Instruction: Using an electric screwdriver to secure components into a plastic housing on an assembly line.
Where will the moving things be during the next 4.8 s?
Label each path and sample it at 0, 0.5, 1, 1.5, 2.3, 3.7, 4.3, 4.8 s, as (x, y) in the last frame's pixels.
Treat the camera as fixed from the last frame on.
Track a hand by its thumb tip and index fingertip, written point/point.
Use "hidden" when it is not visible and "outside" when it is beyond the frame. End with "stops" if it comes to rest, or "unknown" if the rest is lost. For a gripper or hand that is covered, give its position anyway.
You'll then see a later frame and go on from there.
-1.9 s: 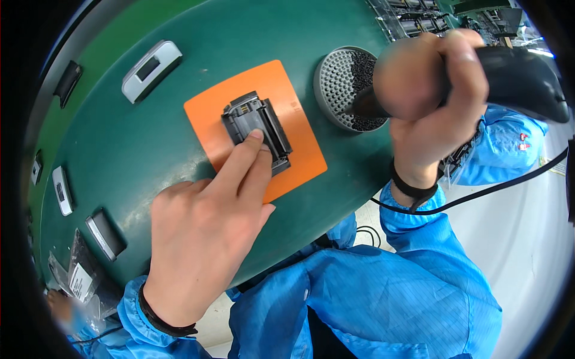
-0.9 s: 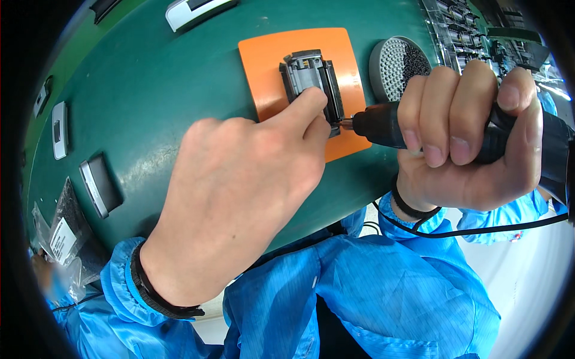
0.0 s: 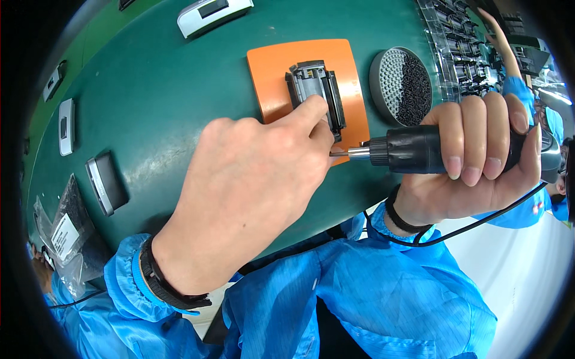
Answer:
black electric screwdriver: (449, 150) (451, 147) (451, 145) (454, 137) (463, 154) (511, 148) (507, 143) (503, 142)
left hand: (303, 163)/(299, 135) (307, 160)/(302, 136) (309, 161)/(304, 135) (309, 165)/(305, 129) (296, 179)/(297, 136) (295, 196)/(307, 140) (295, 202)/(304, 143) (299, 202)/(302, 141)
right hand: (540, 143)/(527, 131) (544, 152)/(529, 135) (543, 138)/(527, 122) (545, 123)/(528, 110) (527, 149)/(506, 135) (550, 150)/(536, 134) (530, 134)/(518, 115) (524, 128)/(510, 111)

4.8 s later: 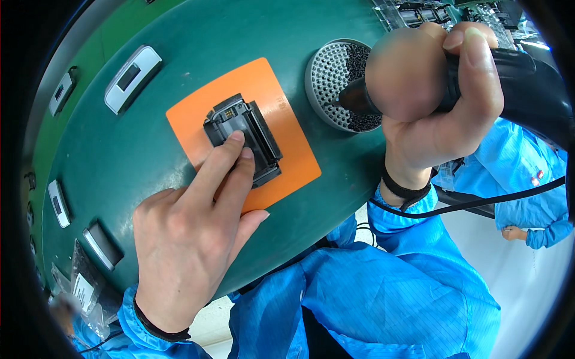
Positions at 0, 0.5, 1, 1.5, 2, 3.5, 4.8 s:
black electric screwdriver: (463, 87) (454, 81) (340, 167) (314, 142) (392, 202) (461, 86) (486, 109)
black and silver plastic housing: (243, 140) (243, 140) (243, 140) (243, 140) (243, 140) (72, 83) (99, 31)
black and silver plastic housing: (62, 92) (62, 92) (62, 92) (62, 92) (62, 92) (62, 92) (245, 154)
left hand: (251, 223)/(233, 166) (243, 215)/(228, 157) (240, 204)/(229, 147) (248, 201)/(233, 145) (258, 191)/(233, 157) (110, 40)/(95, 41) (216, 173)/(220, 153)
right hand: (488, 57)/(454, 39) (539, 56)/(498, 10) (521, 45)/(252, 61) (441, 18)/(188, 107) (232, 192)/(225, 165) (467, 61)/(454, 69) (485, 82)/(474, 78)

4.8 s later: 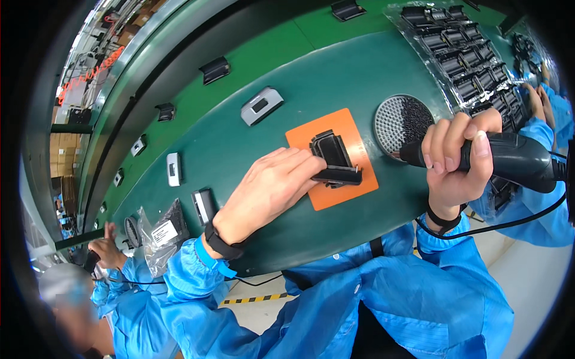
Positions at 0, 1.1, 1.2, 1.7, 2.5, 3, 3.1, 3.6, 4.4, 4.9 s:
black electric screwdriver: (481, 155) (456, 104) (454, 102) (437, 94) (350, 102) (343, 101) (336, 105) (406, 92) (416, 69) (411, 68)
black and silver plastic housing: (334, 174) (328, 156) stops
left hand: (314, 181)/(319, 169) (332, 206)/(327, 167) (332, 207)/(327, 169) (330, 212)/(323, 172) (332, 203)/(330, 180) (331, 198)/(328, 179) (331, 199)/(328, 178) (334, 208)/(333, 176) (328, 211)/(326, 173) (329, 209)/(326, 171)
right hand: (480, 135)/(473, 133) (442, 83)/(428, 92) (443, 81)/(429, 89) (433, 73)/(416, 76) (368, 56)/(325, 73) (352, 59)/(320, 79) (343, 67)/(316, 87) (441, 45)/(397, 56) (409, 34)/(408, 59) (406, 31)/(406, 60)

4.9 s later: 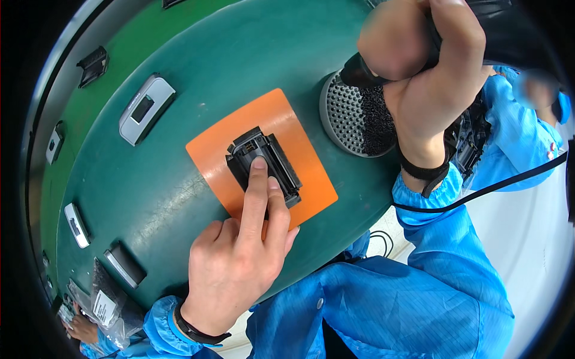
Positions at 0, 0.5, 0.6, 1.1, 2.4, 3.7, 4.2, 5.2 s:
black electric screwdriver: (454, 38) (451, 27) (467, 41) (306, 169) (278, 207) (458, 29) (451, 157) (380, 210)
right hand: outside/(442, 22) outside unknown

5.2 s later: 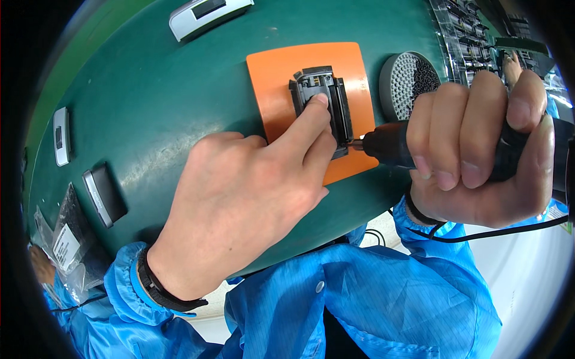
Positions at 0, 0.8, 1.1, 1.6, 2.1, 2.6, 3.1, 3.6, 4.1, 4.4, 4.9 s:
black electric screwdriver: (472, 150) (469, 170) (466, 175) (469, 175) (465, 173) (466, 170) (463, 164) (462, 180) stops
right hand: (548, 135)/(522, 127) (557, 194)/(542, 171) (558, 184)/(544, 161) (560, 199)/(549, 168) (557, 200)/(547, 162) (555, 193)/(540, 171) (545, 168)/(523, 156) (562, 199)/(558, 192) (562, 189)/(554, 181) (562, 188)/(556, 179) (553, 217)/(544, 180)

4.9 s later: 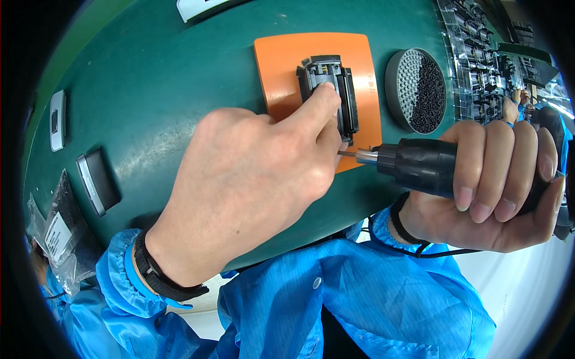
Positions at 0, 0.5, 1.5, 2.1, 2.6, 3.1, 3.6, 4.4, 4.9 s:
black electric screwdriver: (467, 173) (467, 166) (475, 174) (523, 122) (523, 112) (519, 112) (525, 122) (472, 153) (468, 149)
left hand: (300, 153)/(310, 121) (294, 153)/(309, 121) (297, 163)/(308, 120) (302, 178)/(311, 121) (303, 185)/(307, 121) (302, 186)/(304, 124) (300, 184)/(299, 121) (295, 170)/(313, 110) (294, 164)/(313, 105)
right hand: (556, 211)/(548, 174) (560, 204)/(554, 171) (543, 182)/(514, 168) unknown

